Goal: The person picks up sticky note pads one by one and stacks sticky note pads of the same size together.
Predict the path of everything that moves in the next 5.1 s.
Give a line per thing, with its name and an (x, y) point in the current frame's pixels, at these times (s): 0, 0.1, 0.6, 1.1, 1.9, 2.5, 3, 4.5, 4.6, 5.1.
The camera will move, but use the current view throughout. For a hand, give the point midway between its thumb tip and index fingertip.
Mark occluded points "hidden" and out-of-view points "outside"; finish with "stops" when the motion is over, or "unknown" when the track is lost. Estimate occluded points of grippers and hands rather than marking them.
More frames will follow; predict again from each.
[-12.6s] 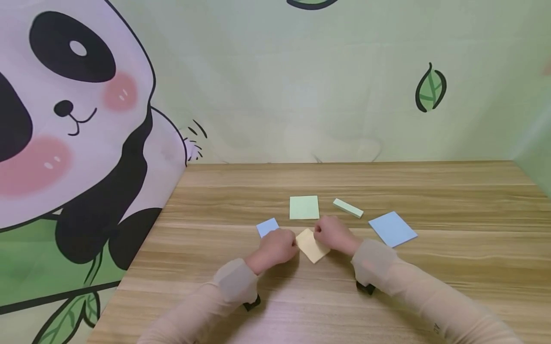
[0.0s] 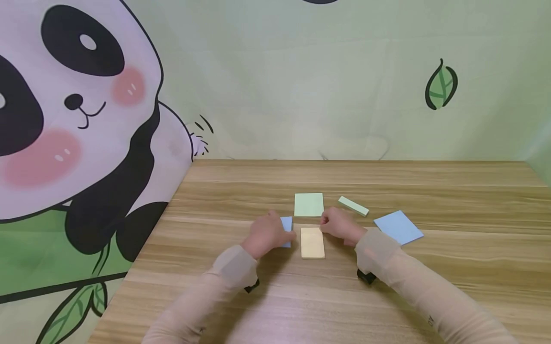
small blue rectangular sticky note pad: (285, 230) (288, 232) (304, 236) (310, 239) (309, 241) (308, 240) (311, 241) stops
left hand: (279, 224) (282, 224) (297, 230) (303, 228) (296, 233) (291, 239) (295, 239) (295, 237) (296, 239) (297, 241)

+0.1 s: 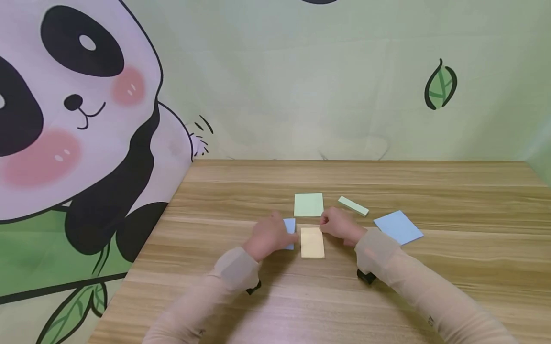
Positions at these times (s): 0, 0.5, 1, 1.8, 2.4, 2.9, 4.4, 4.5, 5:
small blue rectangular sticky note pad: (288, 232) (304, 236) (310, 239) (309, 241) (308, 240) (311, 241) stops
left hand: (282, 225) (297, 230) (303, 228) (296, 233) (291, 239) (295, 239) (295, 237) (296, 239) (297, 241)

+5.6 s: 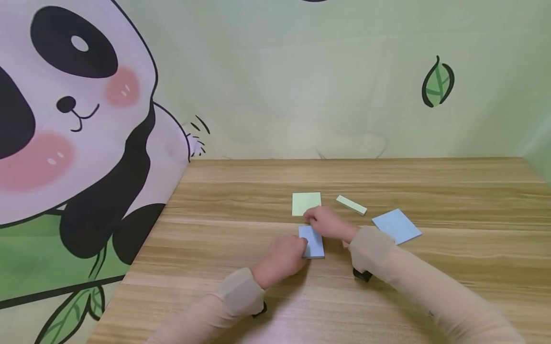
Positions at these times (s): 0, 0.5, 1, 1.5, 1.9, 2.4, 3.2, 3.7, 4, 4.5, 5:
left hand: (295, 248) (295, 247) (295, 247) (294, 248) (292, 224) (292, 220) (288, 215) stops
right hand: (301, 216) (301, 217) (302, 217) (307, 213) (314, 214) (312, 214) (319, 205) stops

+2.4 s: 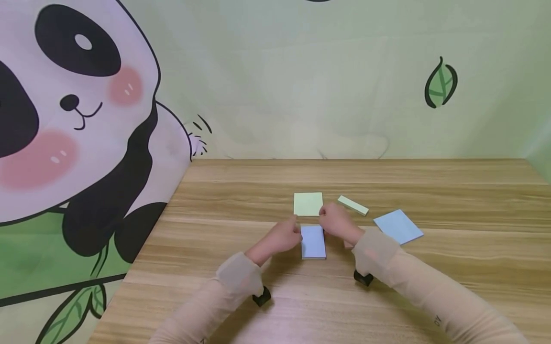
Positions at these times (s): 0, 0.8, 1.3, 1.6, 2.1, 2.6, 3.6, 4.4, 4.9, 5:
left hand: (293, 220) (289, 215) (286, 213) (286, 214) (285, 215) (286, 212) (295, 207) (317, 216) (327, 224) (330, 225)
right hand: (314, 214) (320, 205) (319, 206) (319, 207) (320, 210) (321, 208) (331, 205) (364, 209) (382, 209) (385, 209)

